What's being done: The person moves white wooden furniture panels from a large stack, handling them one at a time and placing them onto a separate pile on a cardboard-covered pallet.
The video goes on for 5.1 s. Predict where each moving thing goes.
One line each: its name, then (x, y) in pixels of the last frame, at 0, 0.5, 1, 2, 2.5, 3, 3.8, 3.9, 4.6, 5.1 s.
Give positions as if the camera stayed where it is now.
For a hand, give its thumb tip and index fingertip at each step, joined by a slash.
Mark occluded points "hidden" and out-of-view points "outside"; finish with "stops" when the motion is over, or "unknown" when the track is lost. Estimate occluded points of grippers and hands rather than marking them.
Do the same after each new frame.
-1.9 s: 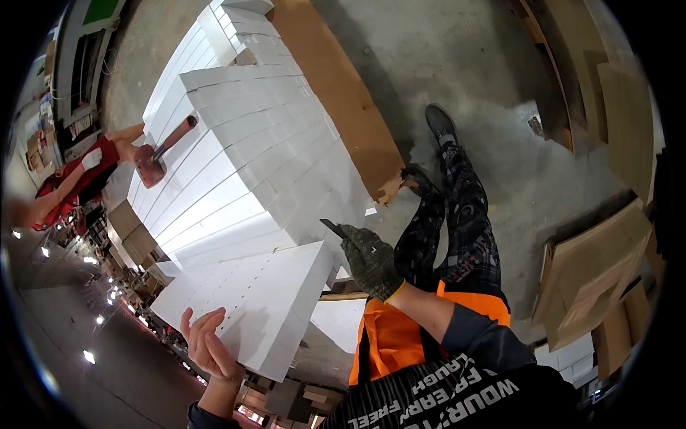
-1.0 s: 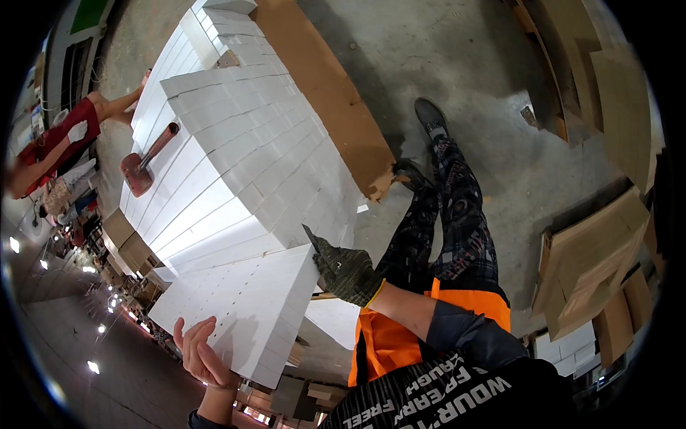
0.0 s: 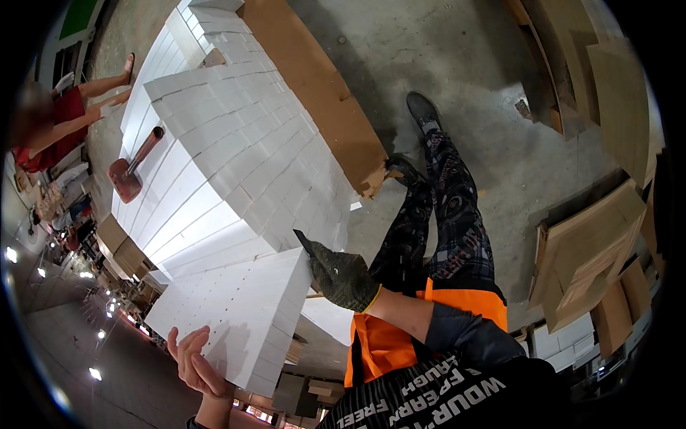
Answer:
bundle of white drilled panels: (236, 313) (234, 311) (238, 311) (238, 308) (234, 315) (236, 314) (218, 308) (217, 308) (219, 305) (222, 304)
dark scraper blade: (304, 242) (304, 258) (305, 257) (319, 228) (301, 254) (303, 249) (306, 241) (306, 248) (283, 325) (247, 398)
right hand: (312, 268)/(313, 244) (316, 284)/(316, 256) (317, 281)/(312, 266) (324, 245)/(324, 237) (307, 274)/(304, 249) (293, 325)/(280, 304) (327, 251)/(312, 235) (327, 256)/(312, 240) (307, 291)/(291, 268) (301, 308)/(286, 287)

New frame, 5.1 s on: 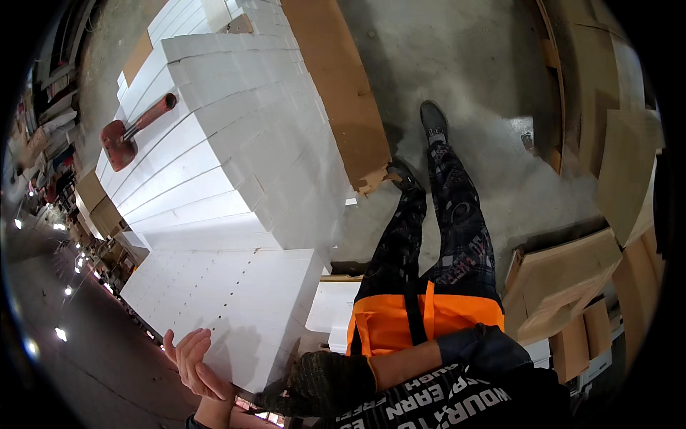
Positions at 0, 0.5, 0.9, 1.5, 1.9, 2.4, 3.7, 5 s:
bundle of white drilled panels: (227, 305) (221, 312) (220, 321) (227, 322) (226, 324) (216, 344) (215, 321) (224, 319)
dark scraper blade: (249, 399) (263, 428) hidden hidden hidden (264, 391) (229, 397) (216, 387)
left hand: (200, 364)/(208, 344) (198, 360)/(207, 341) (197, 359)/(206, 339) (195, 356)/(201, 334) (197, 356)/(202, 332) (210, 400)/(194, 372) (194, 400)/(222, 392) (184, 390)/(212, 382)
right hand: (305, 311)/(293, 289) (312, 354)/(308, 336) (296, 379)/(286, 362) (278, 407)/(264, 393) (272, 403)/(259, 388) (288, 396)/(275, 391) (286, 279)/(278, 263) (335, 259)/(337, 245)

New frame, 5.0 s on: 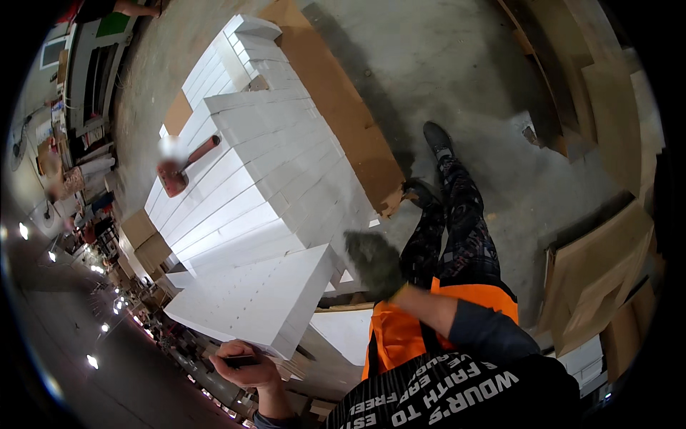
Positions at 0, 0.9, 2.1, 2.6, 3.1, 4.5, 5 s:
bundle of white drilled panels: (255, 299) (260, 297) (272, 283) (277, 280) (281, 279) (274, 284) (265, 286)
dark scraper blade: (240, 360) (421, 240) (305, 287) (310, 278) (344, 232) (286, 334) (301, 307)
left hand: (210, 360)/(237, 355) (327, 259)/(306, 258) (282, 343)/(273, 319) (284, 350)/(276, 321) (283, 349)/(275, 320) (280, 369)/(254, 330) (271, 377)/(227, 339)
right hand: (348, 248)/(350, 239) (433, 261)/(427, 245) (317, 302)/(306, 283) (323, 287)/(318, 270) (336, 256)/(335, 247) (314, 312)/(312, 286) (323, 300)/(309, 286)

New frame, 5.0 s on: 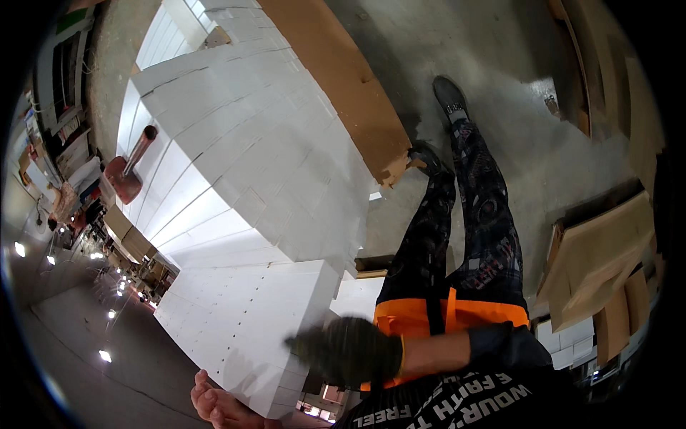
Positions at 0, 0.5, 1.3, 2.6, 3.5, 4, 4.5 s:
bundle of white drilled panels: (244, 327) (216, 343) (209, 374) (246, 353) (267, 335) (253, 320) (243, 316)
dark scraper blade: (292, 342) (280, 277) (355, 334) (360, 269) (315, 238) (289, 279) (263, 318)
left hand: outside/(213, 407) (244, 417)/(199, 393) (269, 369)/(259, 361) (222, 348)/(221, 326) (228, 391)/(224, 350) (209, 389)/(199, 346) (206, 387)/(188, 342)
right hand: (318, 334)/(300, 313) (302, 313)/(290, 303) (371, 356)/(359, 347) (356, 283)/(364, 263) (312, 258)/(323, 239) (251, 374)/(245, 368) (268, 318)/(267, 309)

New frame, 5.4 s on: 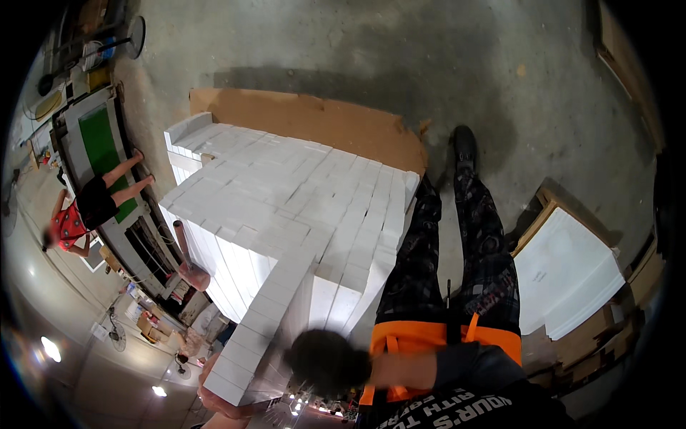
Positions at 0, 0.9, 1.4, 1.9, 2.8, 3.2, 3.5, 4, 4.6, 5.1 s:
dark scraper blade: hidden (287, 310) (294, 296) (302, 280) (300, 267) (297, 284) (310, 242) (306, 246) (296, 259) (288, 269)
left hand: (236, 388)/(216, 358) (218, 389)/(208, 362) (233, 400)/(202, 371) unknown
right hand: (290, 363)/(275, 347) (297, 333)/(281, 305) (298, 351)/(304, 353) (308, 311)/(303, 294) (306, 311)/(297, 291) (310, 309)/(300, 280) (327, 271)/(323, 242) (316, 279)/(309, 251) (268, 420)/(245, 404) (267, 374)/(256, 356)

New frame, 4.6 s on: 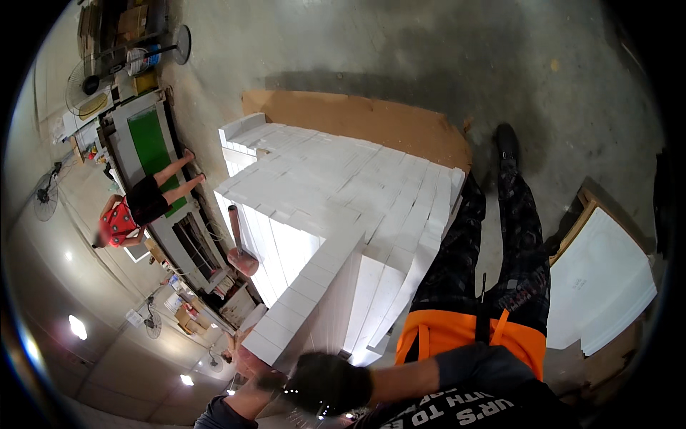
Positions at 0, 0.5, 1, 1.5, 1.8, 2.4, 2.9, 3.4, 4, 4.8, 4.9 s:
bundle of white drilled panels: (309, 300) (307, 303) (305, 305) (303, 302) (306, 306) (308, 304) (308, 306) (306, 311) (306, 310) (303, 315) (304, 315)
dark scraper blade: (345, 240) (336, 249) (311, 303) (282, 362) (265, 394) (293, 342) hidden hidden (352, 274) (343, 285) (360, 225)
left hand: (248, 351)/(264, 328) (251, 340)/(264, 314) (266, 343)/(246, 327) (241, 348)/(241, 324) (245, 345)/(253, 322) (246, 355)/(260, 334) (273, 362)/(256, 338) (262, 367)/(252, 342) (268, 368)/(261, 343) (266, 368)/(256, 344) (265, 369)/(255, 345)
right hand: (295, 398)/(275, 379) (303, 351)/(296, 330) (301, 359)/(294, 342) (301, 369)/(278, 344) (307, 373)/(291, 341) (317, 368)/(297, 345) (313, 394)/(303, 388) (352, 300)/(339, 272) (356, 305)/(349, 287) (348, 308)/(340, 276) (375, 256)/(375, 226)

